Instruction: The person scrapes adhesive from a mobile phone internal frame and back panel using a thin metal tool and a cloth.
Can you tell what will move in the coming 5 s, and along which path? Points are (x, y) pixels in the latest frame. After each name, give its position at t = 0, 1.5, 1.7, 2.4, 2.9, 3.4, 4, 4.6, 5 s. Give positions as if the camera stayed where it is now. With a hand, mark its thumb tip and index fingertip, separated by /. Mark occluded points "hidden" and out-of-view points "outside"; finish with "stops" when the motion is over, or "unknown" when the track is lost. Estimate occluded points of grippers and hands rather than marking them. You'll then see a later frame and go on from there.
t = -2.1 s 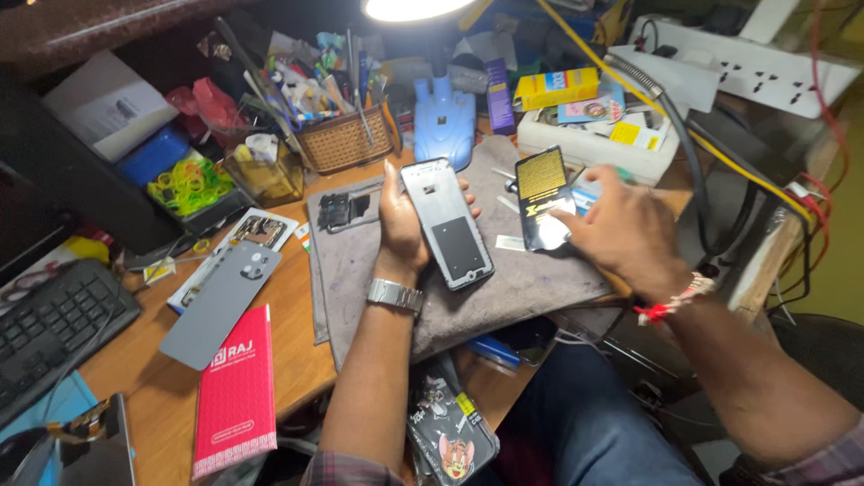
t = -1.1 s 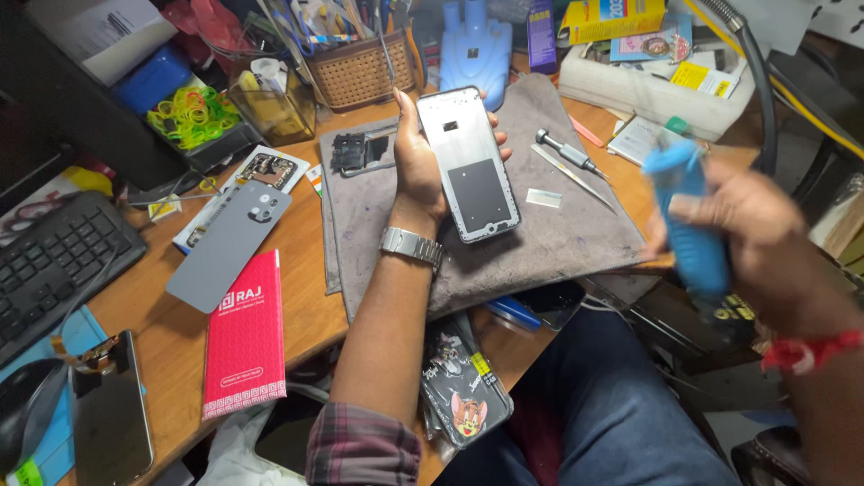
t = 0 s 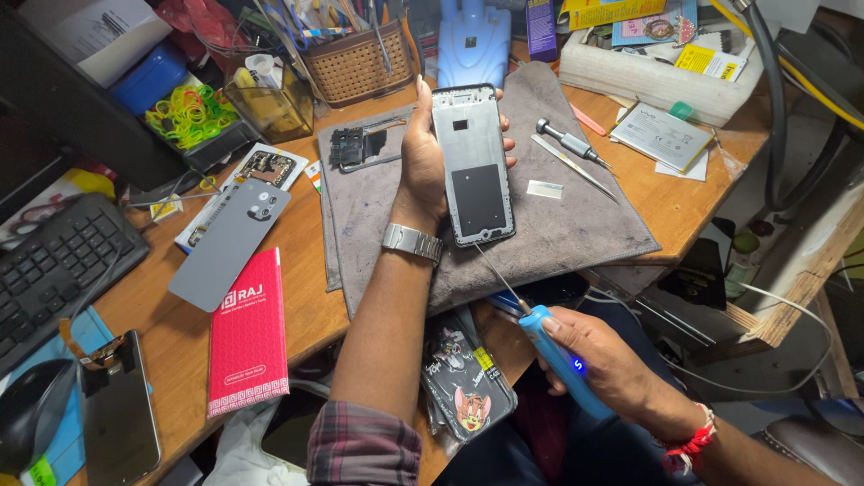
blue glue remover tool with thin metal tip: (560, 359) (559, 354) (568, 341) (555, 342) (549, 354) (549, 375) (532, 379) (518, 378) (515, 374)
left hand: (415, 87)/(497, 93) (418, 87)/(500, 94) (417, 87)/(501, 96) (406, 91)/(497, 97) (374, 111)/(485, 99) (372, 127)/(475, 119) (368, 127)/(470, 100) stops
right hand: (549, 318)/(532, 343) (545, 325)/(526, 339) (553, 314)/(535, 329) (534, 318)/(516, 327) (530, 326)/(515, 329) (536, 344)/(519, 347) (518, 339)/(508, 362) (508, 340)/(497, 355) (503, 337)/(493, 355)

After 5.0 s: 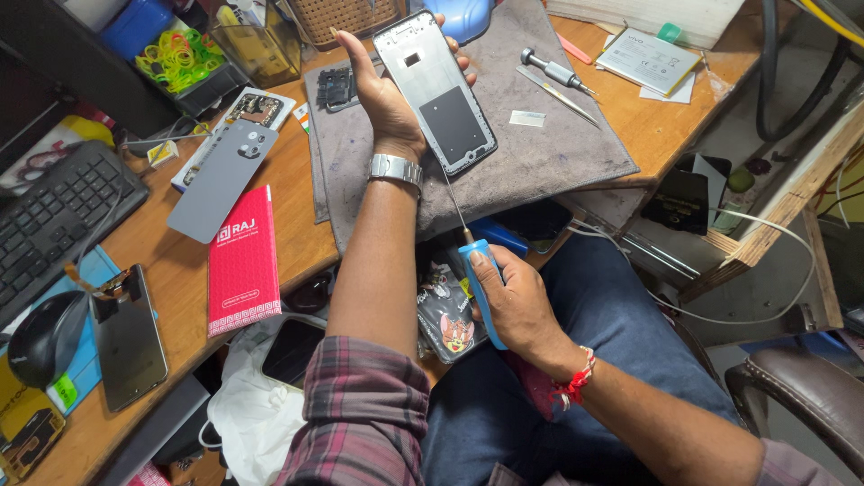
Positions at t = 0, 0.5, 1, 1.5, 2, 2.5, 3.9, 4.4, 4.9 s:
blue glue remover tool with thin metal tip: (483, 289) (483, 290) (485, 286) (483, 286) (489, 284) (483, 281) (480, 268) (470, 265) (473, 263)
left hand: (339, 50)/(437, 23) (325, 50)/(418, 18) (343, 49)/(413, 19) (341, 48)/(411, 18) (339, 50)/(409, 16) (340, 49)/(411, 14) (332, 43)/(400, 16) (332, 39)/(402, 15) (335, 42)/(406, 11)
right hand: (473, 255)/(466, 275) (477, 252)/(468, 270) (478, 246)/(469, 273) (474, 247)/(467, 274) (480, 245)/(474, 274) (475, 242)/(469, 270) (465, 227)/(462, 254) (456, 225)/(449, 247) (459, 224)/(451, 240)

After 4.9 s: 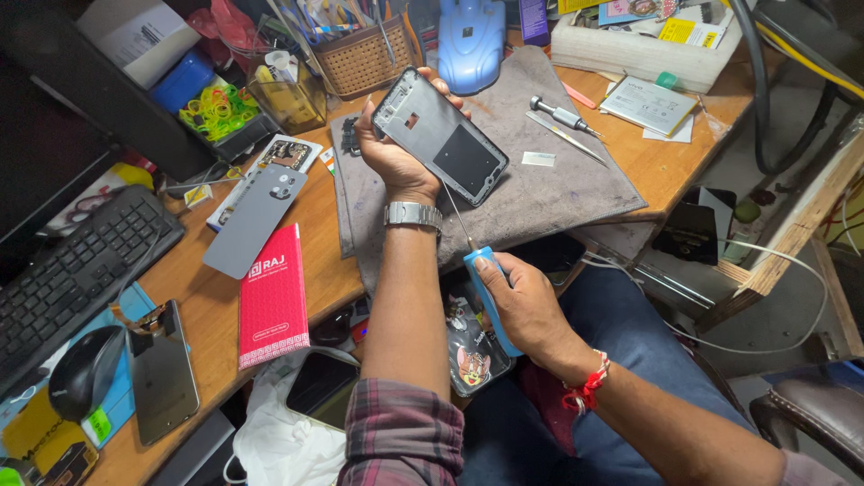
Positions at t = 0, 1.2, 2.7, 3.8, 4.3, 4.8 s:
blue glue remover tool with thin metal tip: (491, 297) (471, 279) (455, 263) (451, 247) stops
right hand: (477, 261)/(469, 276) (455, 242)/(454, 265) (437, 229)/(437, 250) (430, 211)/(427, 223) stops

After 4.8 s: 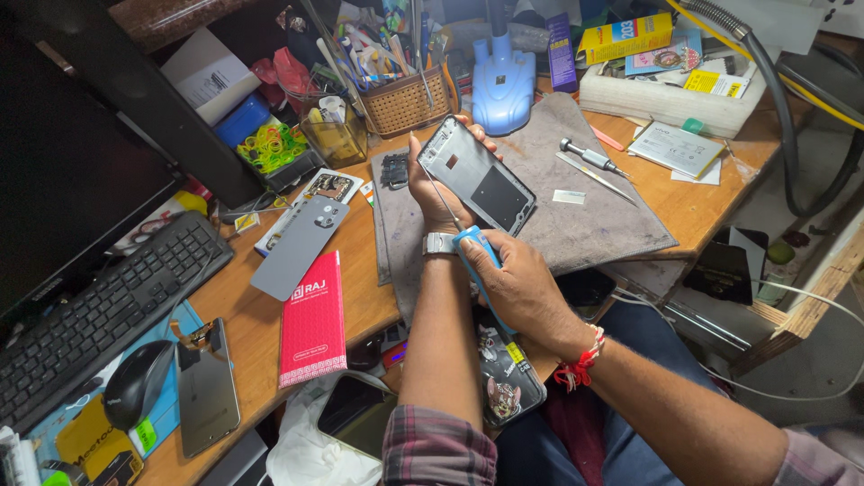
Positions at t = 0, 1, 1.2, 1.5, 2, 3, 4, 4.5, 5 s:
silver phone internal frame: (477, 175) (477, 176) (477, 176) (477, 176) (475, 189) (499, 189) (504, 197) stops
blue glue remover tool with thin metal tip: (482, 275) (484, 275) (483, 274) (484, 274) (578, 217) (589, 316) (578, 298) stops
left hand: (407, 136)/(461, 124) (408, 136)/(461, 123) (408, 137)/(461, 124) (406, 136)/(461, 123) (386, 179)/(433, 150) (399, 186)/(463, 170) (386, 200)/(472, 179) stops
right hand: (465, 243)/(462, 253) (465, 244)/(461, 254) (464, 241)/(461, 253) (464, 245)/(464, 254) (547, 194)/(561, 193) (567, 309)/(560, 312) (559, 304)/(558, 290) stops

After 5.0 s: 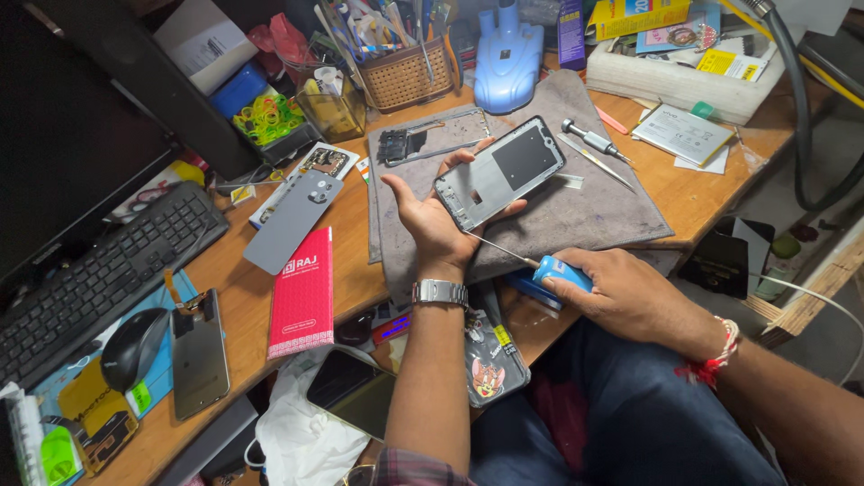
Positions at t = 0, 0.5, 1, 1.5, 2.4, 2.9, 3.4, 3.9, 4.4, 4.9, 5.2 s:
left hand: (374, 175)/(465, 155) (373, 175)/(471, 155) (374, 175)/(475, 154) (375, 173)/(478, 154) (377, 172)/(481, 156) stops
right hand: (546, 284)/(551, 269) (548, 287)/(553, 268) (554, 286)/(557, 268) (554, 283)/(555, 263) (553, 281)/(560, 265) (560, 282)/(560, 249) stops

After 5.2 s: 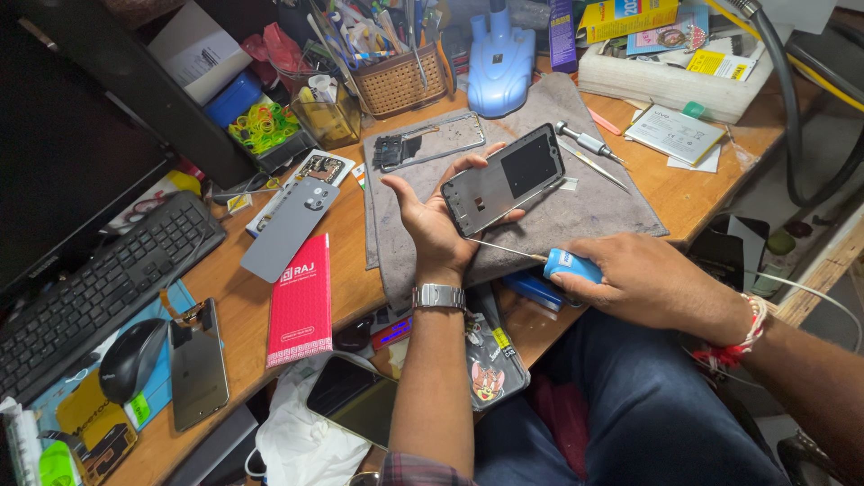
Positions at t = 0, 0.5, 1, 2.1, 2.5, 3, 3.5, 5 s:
silver phone internal frame: (502, 180) (497, 176) (497, 175) (478, 171) (472, 172) (448, 181) (450, 186) (426, 184)
blue glue remover tool with thin metal tip: (578, 270) (568, 276) (566, 279) (519, 291) (530, 281) (548, 305) (552, 320) (522, 333)
left hand: (375, 177)/(479, 162) (368, 183)/(462, 160) (369, 185)/(456, 161) (364, 200)/(438, 160) (398, 174)/(441, 160) (421, 186)/(443, 148) (399, 171)/(441, 138) (354, 207)/(404, 143)
right hand: (554, 282)/(559, 251) (547, 288)/(551, 261) (546, 288)/(550, 264) (502, 292)/(505, 280) (512, 279)/(515, 273) (530, 306)/(532, 294) (536, 321)/(537, 304) (503, 329)/(504, 334)

